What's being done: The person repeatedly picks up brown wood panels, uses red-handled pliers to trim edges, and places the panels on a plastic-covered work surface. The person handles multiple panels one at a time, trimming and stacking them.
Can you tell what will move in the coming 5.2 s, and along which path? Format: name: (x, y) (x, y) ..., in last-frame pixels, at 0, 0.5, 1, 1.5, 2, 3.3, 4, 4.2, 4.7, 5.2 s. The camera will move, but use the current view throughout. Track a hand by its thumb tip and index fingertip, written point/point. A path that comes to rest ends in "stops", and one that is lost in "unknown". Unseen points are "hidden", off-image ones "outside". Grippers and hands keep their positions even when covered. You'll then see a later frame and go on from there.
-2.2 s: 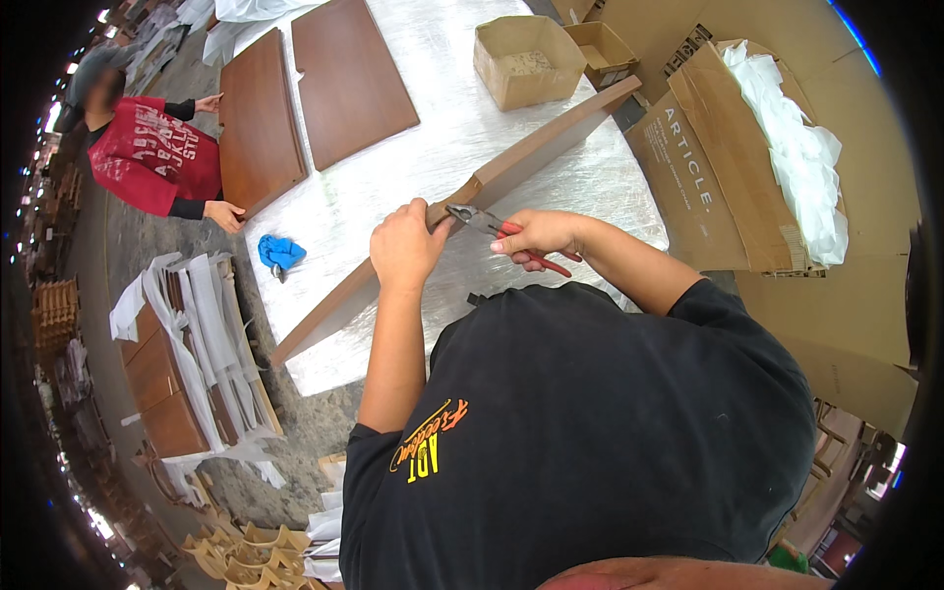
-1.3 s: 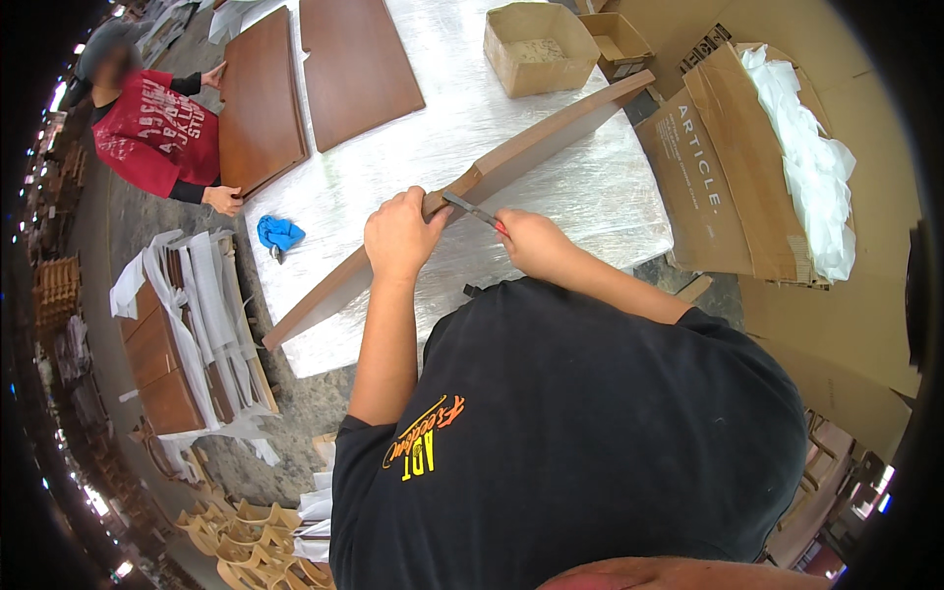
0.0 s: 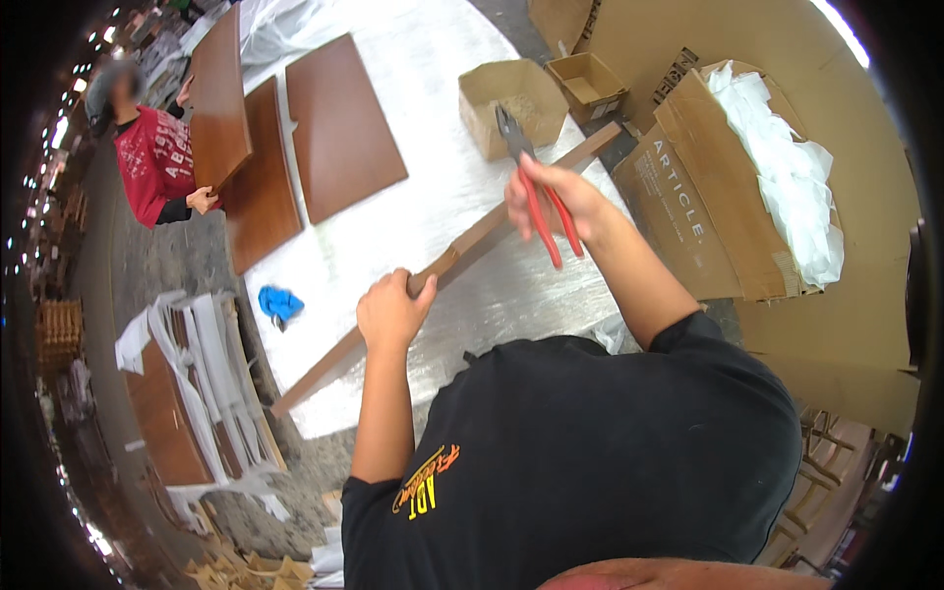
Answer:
red-handled pliers: (533, 177) (509, 102) (494, 298) (498, 290) (487, 301) (494, 326) (516, 89) (527, 114) (537, 115) (550, 114)
left hand: (432, 282)/(406, 291) (440, 292)/(421, 301) (430, 271)/(409, 281) (433, 269)/(417, 275) (438, 270)/(419, 276) (430, 276)/(413, 283) (437, 283)/(415, 284) (438, 287)/(417, 287) (432, 278)/(411, 279) (422, 264)/(400, 266)
right hand: (524, 156)/(521, 193) (503, 88)/(489, 105) (484, 298)/(490, 309) (489, 287)/(501, 298) (477, 291)/(497, 313) (490, 327)/(505, 351) (506, 87)/(512, 101) (532, 116)/(538, 122) (548, 121)/(546, 119) (557, 119)/(556, 118)

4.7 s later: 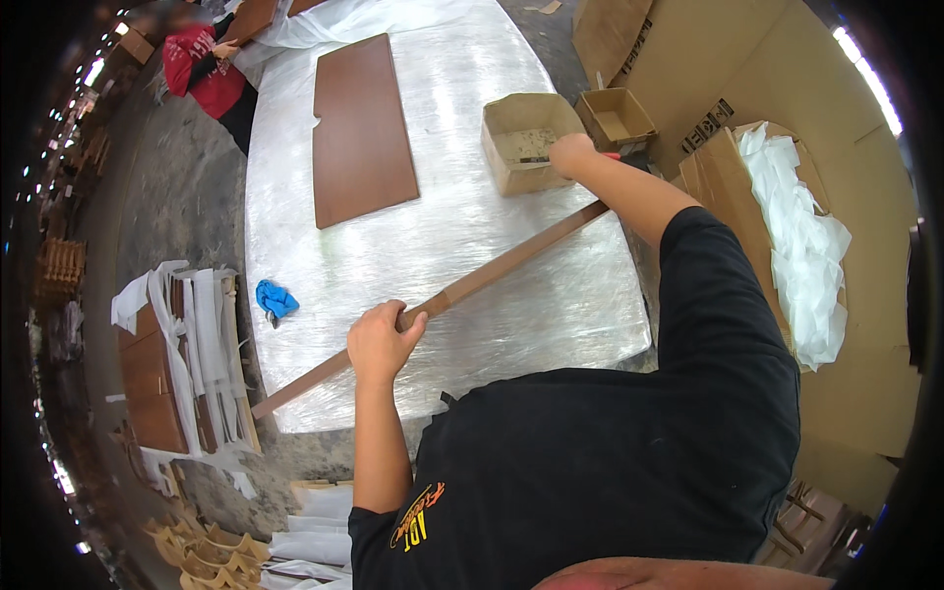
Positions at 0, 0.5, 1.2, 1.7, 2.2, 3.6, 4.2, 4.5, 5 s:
red-handled pliers: (558, 158) (571, 159) (601, 125) (549, 322) stops
brown notched wood panel: (438, 304) (434, 295) (438, 297) (438, 306) (443, 306) (440, 286) (439, 299) (467, 324) (499, 351)
left hand: (422, 316)/(401, 313) (414, 301)/(393, 297) (418, 306)/(399, 302) (428, 322)/(409, 313) (426, 320)/(413, 300) (321, 448)/(385, 438) (375, 440)/(389, 437) (381, 458)/(394, 453) (310, 428)/(317, 422)
right hand: (568, 165)/(567, 162) (578, 164)/(577, 163) (599, 140)/(614, 142) (551, 332)/(555, 319) (599, 189)/(626, 175) (592, 170)/(605, 163) (592, 184)/(610, 169) (678, 204)/(652, 199) (791, 100)/(772, 111)

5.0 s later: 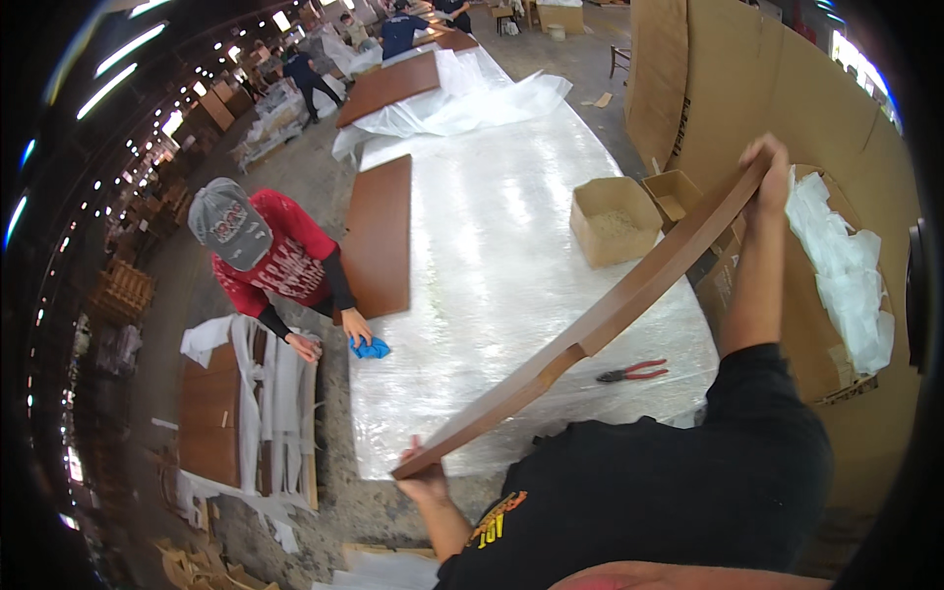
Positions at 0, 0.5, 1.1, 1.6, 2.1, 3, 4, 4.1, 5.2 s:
brown notched wood panel: (587, 339) (531, 294) (443, 252) (461, 274) (451, 236) (454, 235) hidden hidden hidden
white foam wrapping sheet: hidden hidden hidden hidden hidden (696, 554) outside outside (650, 579)
left hand: (400, 457)/(409, 451) (368, 432)/(367, 416) (409, 304)/(397, 318) (424, 297)/(418, 312) (429, 307)/(413, 303) (496, 387)/(477, 369) (616, 499)/(611, 496) (621, 502)/(615, 501) (646, 534)/(644, 530)
right hand: (765, 140)/(753, 155) outside (522, 299)/(515, 310) (500, 314)/(506, 316) (489, 294)/(500, 270) (593, 395)/(591, 417) (579, 562)/(560, 565) (578, 562)/(558, 567) (610, 574)/(606, 570)

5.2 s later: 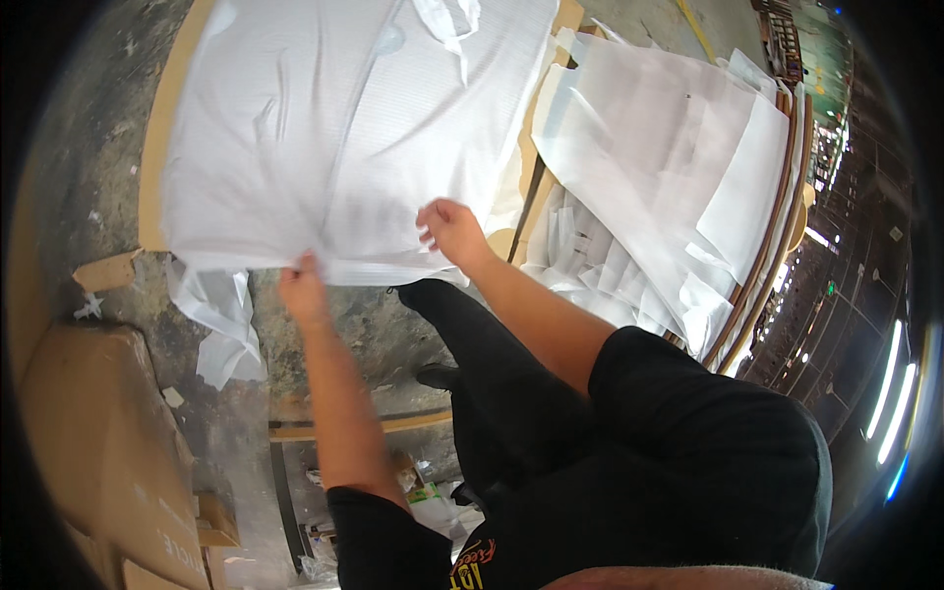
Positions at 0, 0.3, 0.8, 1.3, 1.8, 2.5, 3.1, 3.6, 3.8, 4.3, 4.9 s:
brown notched wood panel: hidden hidden (413, 155) (425, 141) (422, 154) (418, 157) (418, 158) (420, 165) (420, 165) (428, 168) (468, 132)
white foam wrapping sheet: (347, 140) (374, 135) (553, 133) (547, 178) stops
left hand: (307, 249)/(308, 254) (469, 274)/(452, 280) (381, 298)/(373, 293) (305, 255)/(311, 253) (307, 253)/(315, 245) (306, 252)/(315, 249) (378, 258)/(369, 260) (360, 249)/(315, 235) (354, 249)/(315, 235) (352, 240)/(322, 237) (408, 250)/(383, 226)
right hand: (423, 213)/(422, 223) (325, 155)/(359, 117) (608, 230)/(612, 225) (469, 202)/(479, 223) (465, 212)/(464, 230) (481, 209)/(464, 233) (479, 203)/(470, 227) (464, 227)/(462, 244) (467, 226)/(463, 243) (484, 229)/(479, 240) (544, 135)/(522, 151)

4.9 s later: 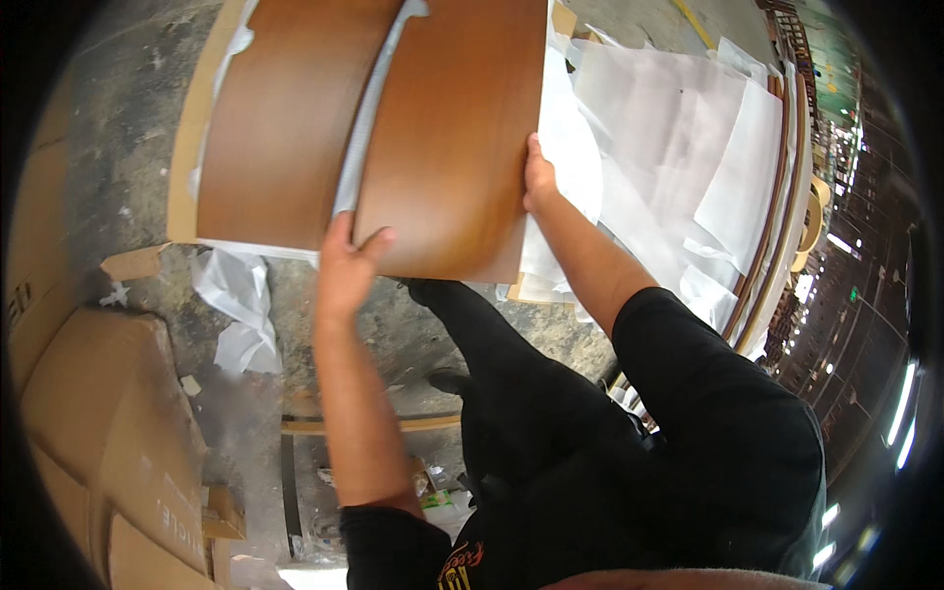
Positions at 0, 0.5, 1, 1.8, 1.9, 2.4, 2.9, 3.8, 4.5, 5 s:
red-handled pliers: hidden (384, 573) (384, 573) (389, 572) (386, 568) outside outside outside outside outside
brown notched wood panel: (454, 133) (509, 342) (442, 571) outside outside outside stops
left hand: (394, 231)/(375, 213) outside (583, 573)/(569, 583) outside outside outside outside outside outside outside
right hand: (534, 135)/(517, 153) (481, 160)/(443, 198) (312, 514)/(331, 522) (371, 557)/(364, 563) (368, 553)/(363, 559) (422, 583)/(419, 580) outside/(422, 585) outside outside outside

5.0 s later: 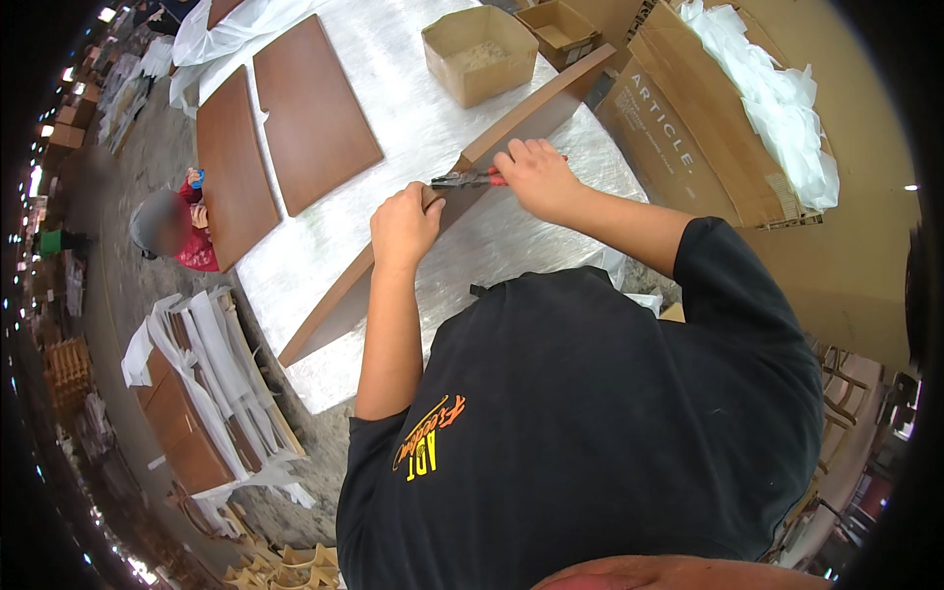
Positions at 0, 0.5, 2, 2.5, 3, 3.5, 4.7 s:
red-handled pliers: (484, 178) (481, 180) (478, 213) (512, 105) (475, 54) (514, 212) (509, 218)
left hand: (438, 202)/(423, 203) (436, 208)/(422, 207) (434, 208)/(418, 199) (420, 185)/(410, 197) (432, 194)/(423, 212) (447, 195)/(425, 198) (460, 196)/(440, 195)
right hand: (514, 176)/(504, 170) (497, 175)/(502, 166) (473, 232)/(500, 234) (503, 84)/(504, 114) (462, 41)/(456, 57) (505, 225)/(508, 234) (497, 199)/(502, 240)

